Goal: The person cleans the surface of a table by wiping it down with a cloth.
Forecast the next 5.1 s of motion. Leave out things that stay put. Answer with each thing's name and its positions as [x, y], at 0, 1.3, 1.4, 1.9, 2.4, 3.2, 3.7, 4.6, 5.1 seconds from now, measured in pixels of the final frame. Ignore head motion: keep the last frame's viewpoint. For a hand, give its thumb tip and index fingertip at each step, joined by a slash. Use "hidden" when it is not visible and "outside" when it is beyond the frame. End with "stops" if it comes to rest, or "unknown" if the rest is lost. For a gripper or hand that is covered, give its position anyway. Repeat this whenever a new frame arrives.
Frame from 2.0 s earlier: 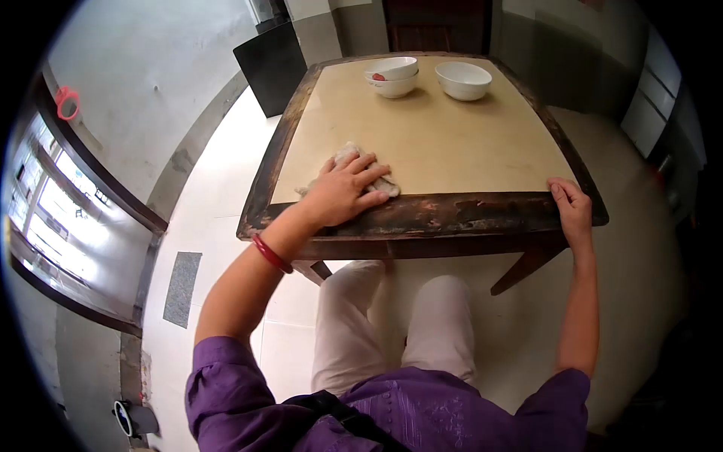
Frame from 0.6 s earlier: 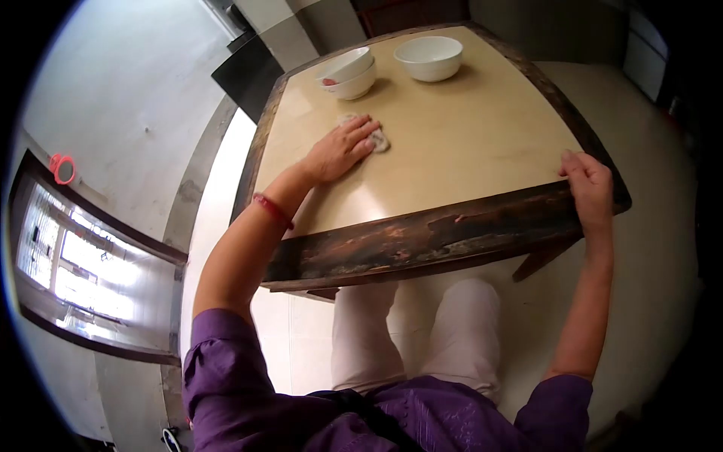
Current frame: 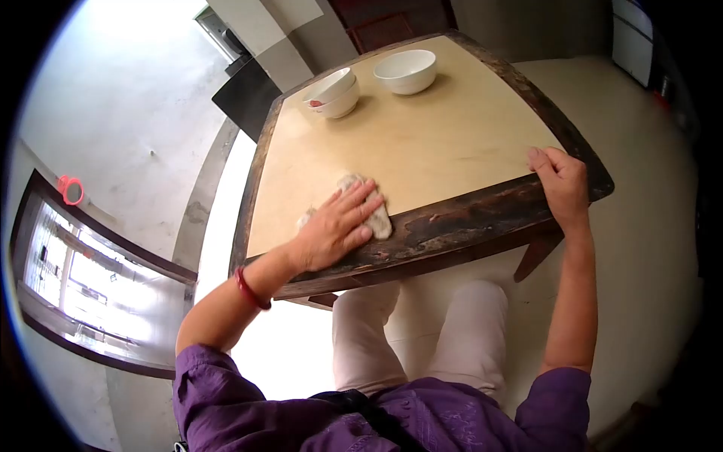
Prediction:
gray-beige cleaning cloth: [352, 210] [305, 216] [324, 190] [341, 196] [392, 127] [466, 116] [494, 97] [441, 174] [499, 154]
left hand: [369, 229]/[379, 193] [310, 223]/[316, 199] [327, 198]/[333, 174] [353, 207]/[359, 176] [401, 132]/[401, 115] [474, 126]/[479, 107] [517, 102]/[513, 88] [454, 196]/[471, 175] [517, 173]/[526, 161]
right hand: [534, 147]/[542, 166] [532, 146]/[541, 166] [530, 145]/[540, 165] [533, 150]/[541, 168] [538, 147]/[550, 170] [566, 147]/[564, 171] [577, 153]/[565, 170] stops

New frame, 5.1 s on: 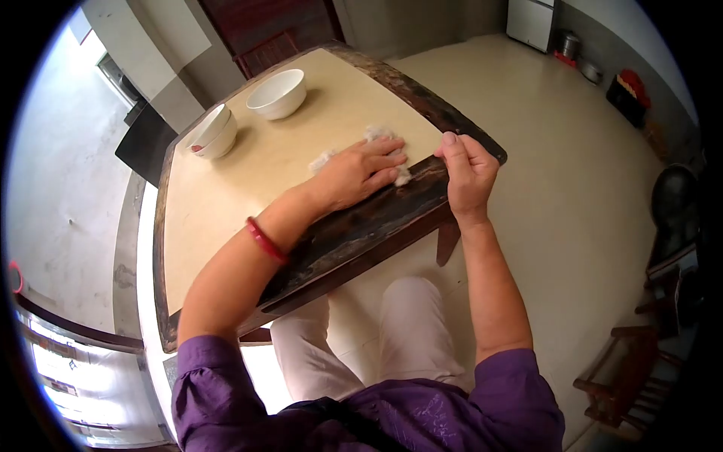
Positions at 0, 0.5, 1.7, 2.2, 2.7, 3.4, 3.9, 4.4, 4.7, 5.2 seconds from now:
gray-beige cleaning cloth: [371, 158] [371, 159] [330, 185] [348, 173] [358, 142] [292, 207] [292, 190] [280, 188] [277, 176] [261, 201]
left hand: [392, 172]/[401, 157] [388, 177]/[397, 163] [372, 176]/[397, 159] [370, 178]/[388, 160] [379, 146]/[387, 123] [295, 224]/[308, 201] [278, 158]/[294, 149] [282, 185]/[290, 176] [267, 160]/[272, 162] [245, 171]/[255, 167]

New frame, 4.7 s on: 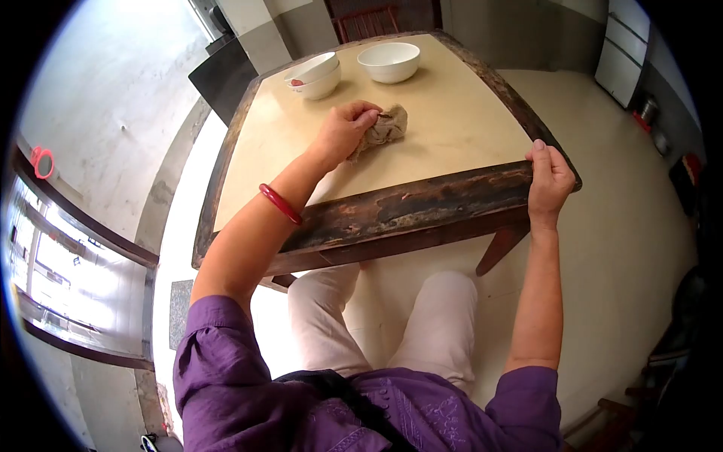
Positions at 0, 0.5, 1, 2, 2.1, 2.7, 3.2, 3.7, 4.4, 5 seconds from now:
gray-beige cleaning cloth: [380, 130] [354, 148] [360, 147] [441, 127] [480, 137] [285, 141] [438, 110] [252, 140] [277, 168] [266, 206]
left hand: [377, 112]/[378, 116] [349, 115]/[358, 115] [371, 119]/[371, 121] [475, 141]/[474, 119] [505, 154]/[507, 133] [298, 139]/[294, 124] [463, 117]/[460, 102] [262, 136]/[258, 126] [288, 175]/[294, 154] [275, 222]/[286, 192]
right hand: [540, 140]/[531, 157] [540, 141]/[532, 159] [539, 141]/[532, 160] [535, 142]/[529, 156] [537, 142]/[531, 157] [524, 143]/[528, 164] [528, 142]/[527, 162] [523, 141]/[523, 162] [512, 143]/[520, 164] [505, 169]/[510, 187]

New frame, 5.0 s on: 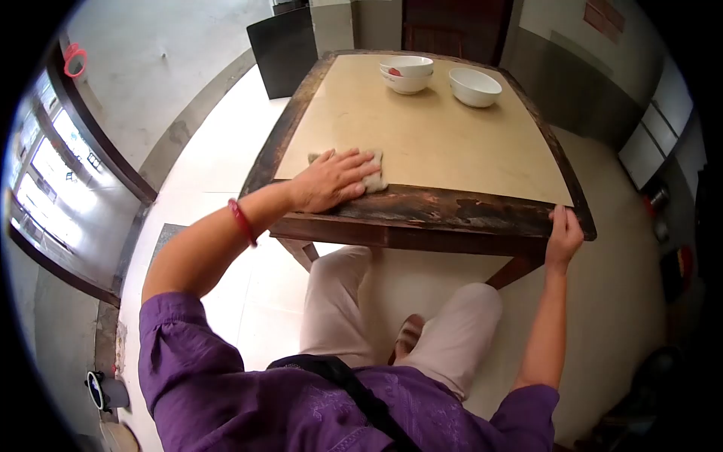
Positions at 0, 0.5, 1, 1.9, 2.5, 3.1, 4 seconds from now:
gray-beige cleaning cloth: [355, 171] [320, 126] [347, 150] [420, 152] [457, 121] [483, 174] [543, 206]
left hand: [363, 188]/[376, 165] [329, 133]/[330, 118] [353, 164]/[364, 148] [418, 166]/[431, 151] [463, 128]/[466, 116] [479, 188]/[493, 174] [539, 223]/[548, 212]
right hand: [557, 206]/[555, 220] [390, 304]/[394, 301] [381, 291]/[383, 290] [387, 291]/[390, 287] [392, 288]/[394, 283] stops

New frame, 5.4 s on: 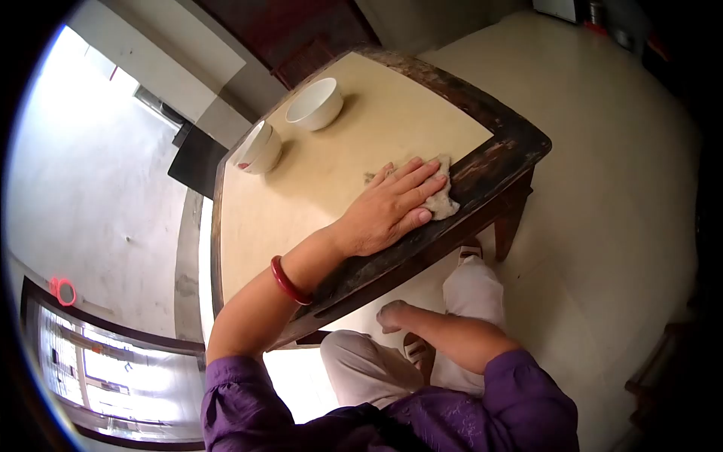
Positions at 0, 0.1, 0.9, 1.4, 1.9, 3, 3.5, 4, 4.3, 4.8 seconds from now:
gray-beige cleaning cloth: hidden hidden [458, 96] [387, 200] [382, 110] [328, 145] [314, 229] [320, 177] [308, 207] [302, 199]

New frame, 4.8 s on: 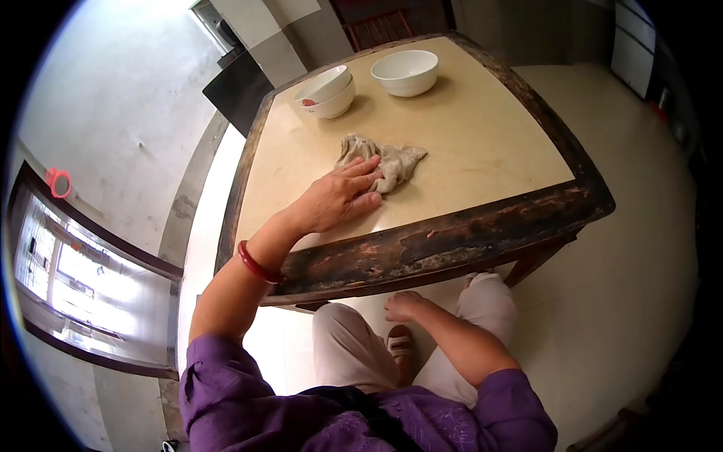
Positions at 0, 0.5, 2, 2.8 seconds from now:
gray-beige cleaning cloth: [380, 162] [424, 164] [252, 235] [387, 138]
left hand: [375, 198]/[381, 175] [439, 183]/[427, 146] [345, 355]/[345, 353] [325, 367]/[329, 359]
right hand: [389, 319]/[392, 312] [377, 321]/[380, 314] [262, 245]/[254, 223] [384, 144]/[392, 129]

